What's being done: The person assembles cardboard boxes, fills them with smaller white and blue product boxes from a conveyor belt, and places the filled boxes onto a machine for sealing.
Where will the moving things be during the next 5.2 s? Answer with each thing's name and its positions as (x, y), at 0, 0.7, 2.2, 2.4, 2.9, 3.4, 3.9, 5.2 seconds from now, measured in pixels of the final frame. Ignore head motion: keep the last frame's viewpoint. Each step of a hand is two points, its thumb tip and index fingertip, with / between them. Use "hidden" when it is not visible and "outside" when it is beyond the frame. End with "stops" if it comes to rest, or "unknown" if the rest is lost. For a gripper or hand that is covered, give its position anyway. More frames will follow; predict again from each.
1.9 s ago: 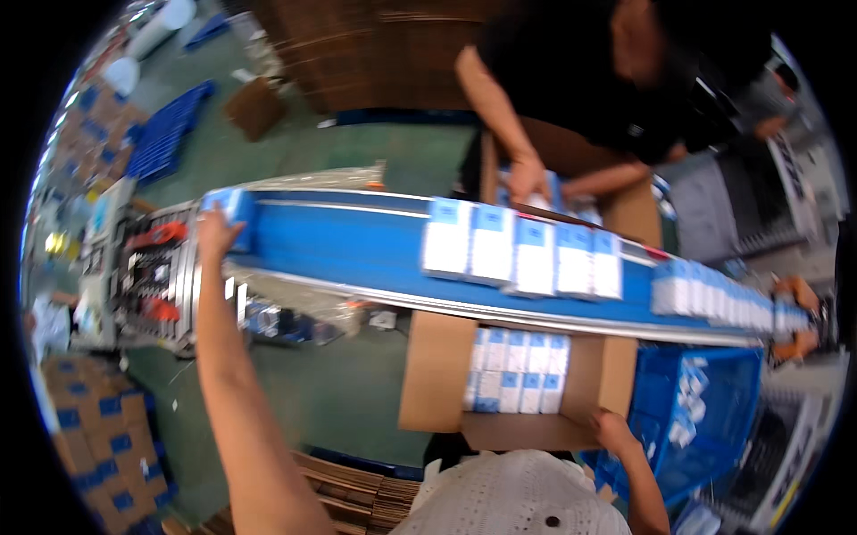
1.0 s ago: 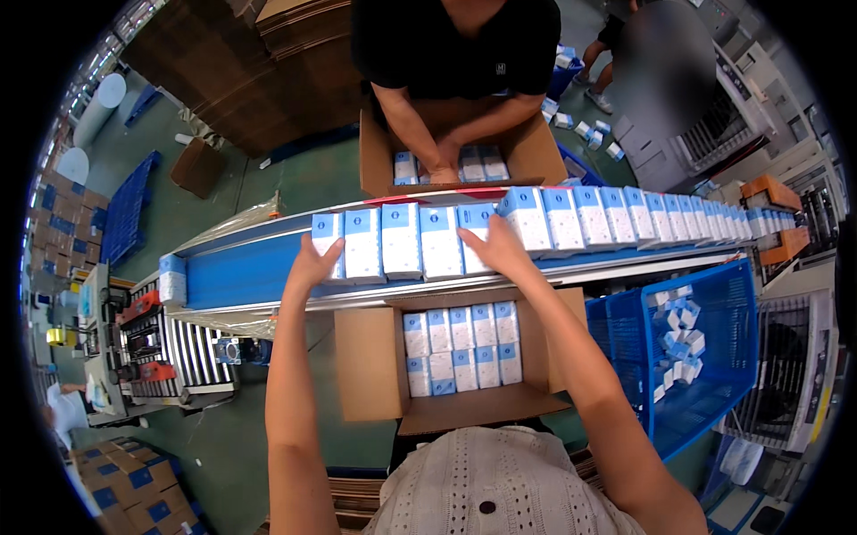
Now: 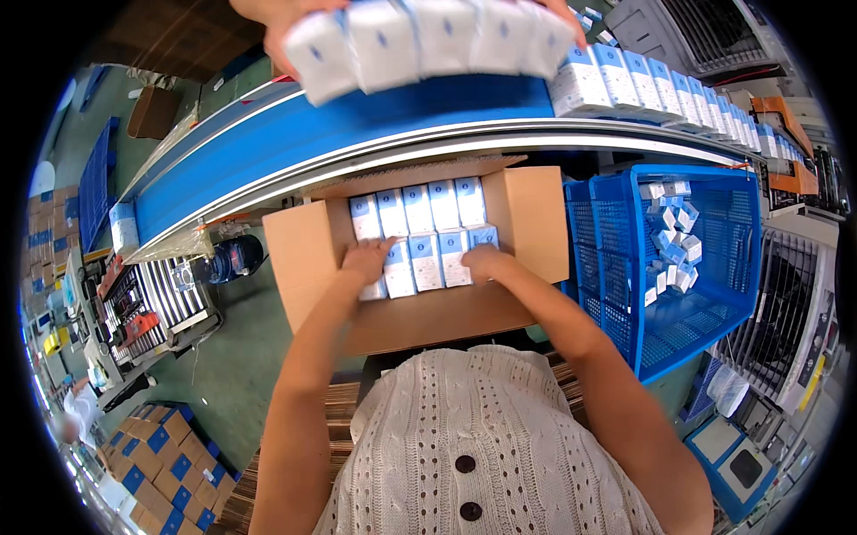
white and blue pack: (455, 258) (451, 259) (486, 227) (491, 226) (480, 269) (459, 217) (453, 254) (463, 260)
left hand: (375, 251)/(386, 230) (442, 246)/(442, 225) (452, 281)/(451, 259) (457, 282)/(455, 260) (444, 247)/(443, 249) (413, 225)/(414, 220) (408, 246)/(415, 221) (419, 278)/(440, 252)
right hand: (480, 273)/(473, 269) (501, 256)/(503, 260) (494, 253)/(535, 261) (490, 257)/(542, 268) (478, 292)/(480, 253) (454, 220)/(461, 207) (448, 254)/(454, 236) (465, 263)/(468, 249)

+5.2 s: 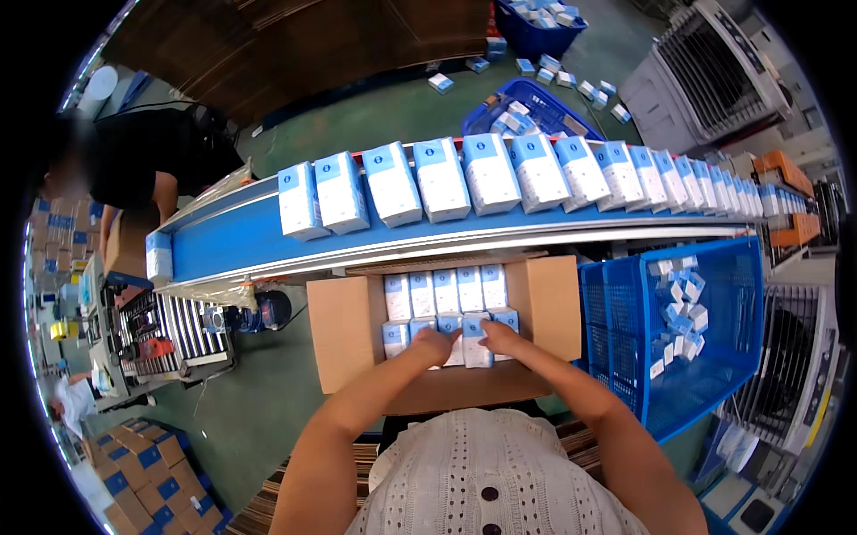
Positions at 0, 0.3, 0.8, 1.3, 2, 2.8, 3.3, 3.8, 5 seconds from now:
row of white and blue packs: (392, 185) (392, 185) (390, 196) (319, 202) (442, 289) (469, 289) stops
row of white and blue packs: (578, 171) (578, 171) (578, 171) (578, 171) (578, 171) (388, 184) (335, 195) (480, 361) (592, 351)
white and blue pack: hidden hidden hidden hidden hidden hidden hidden (476, 359) (521, 361)
left hand: (436, 354)/(456, 331) (423, 320)/(433, 308) (305, 207)/(290, 202) (259, 210)/(249, 206) (414, 294)/(378, 278) (303, 182)/(281, 182) (282, 204)/(256, 194) (407, 374)/(395, 361) (501, 331)/(505, 328)
right hand: (479, 342)/(483, 330) (488, 334)/(494, 331) (428, 176)/(441, 169) (369, 178)/(408, 162) (479, 292)/(494, 285) (473, 177)/(492, 172) (407, 192)/(450, 160) (528, 366)/(542, 348) (527, 376)/(531, 338)

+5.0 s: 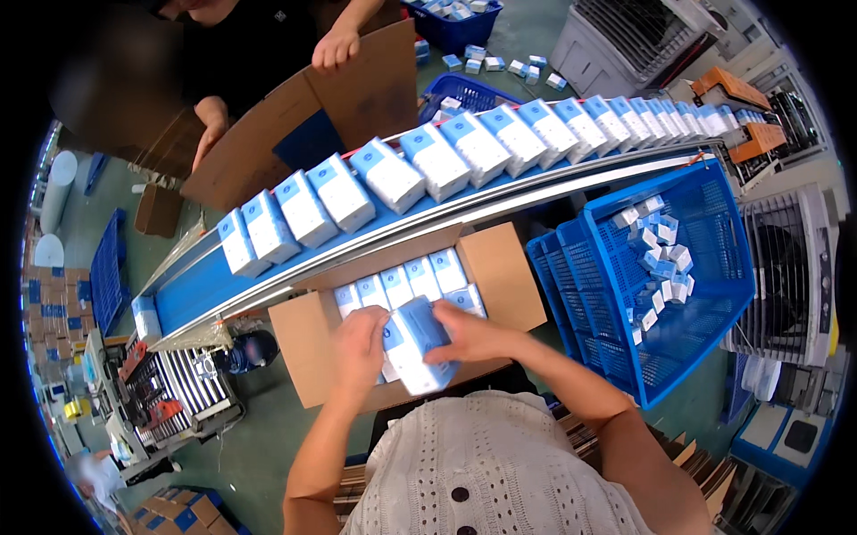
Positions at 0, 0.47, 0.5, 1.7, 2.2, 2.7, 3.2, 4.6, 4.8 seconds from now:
white and blue pack: (419, 345) (563, 271) (591, 261) (622, 193) hidden hidden hidden hidden hidden
row of white and blue packs: (305, 209) (305, 209) (305, 209) (254, 245) (253, 250) (319, 270) (422, 278) (429, 274) (429, 274)
left hand: (382, 320)/(384, 316) (331, 268)/(326, 240) (290, 258)/(280, 233) (199, 267)/(187, 267) (215, 265)/(204, 274) (278, 334)/(222, 325) (313, 279)/(291, 264) (436, 348)/(417, 316) (420, 348)/(408, 326)
right hand: (429, 358)/(434, 321) (562, 282)/(572, 262) (590, 270)/(599, 252) (632, 185)/(638, 192) (305, 223)/(323, 206) (422, 278)/(436, 228) (471, 264)/(487, 264) (477, 282)/(470, 279) (477, 270)/(472, 270)

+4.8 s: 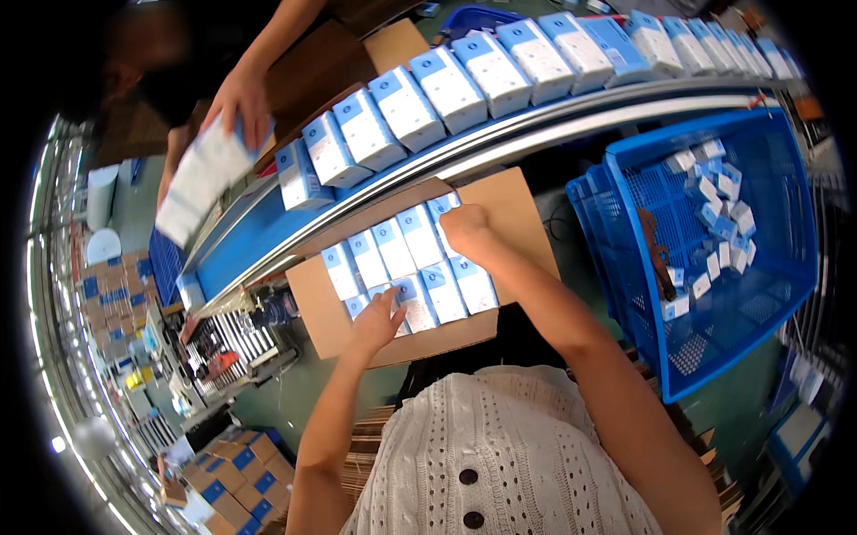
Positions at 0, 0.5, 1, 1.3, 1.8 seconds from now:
cardboard box: (415, 272) (415, 268) (404, 267) (430, 280) (402, 304)
left hand: (402, 309)/(394, 287) (316, 304)/(300, 295) (391, 293)/(355, 262) (405, 315)/(373, 300) (338, 314)/(329, 311)
right hand: (463, 229)/(460, 229) (526, 214)/(532, 211) (455, 191)/(477, 192) (480, 214)/(500, 209) (438, 273)/(450, 269)

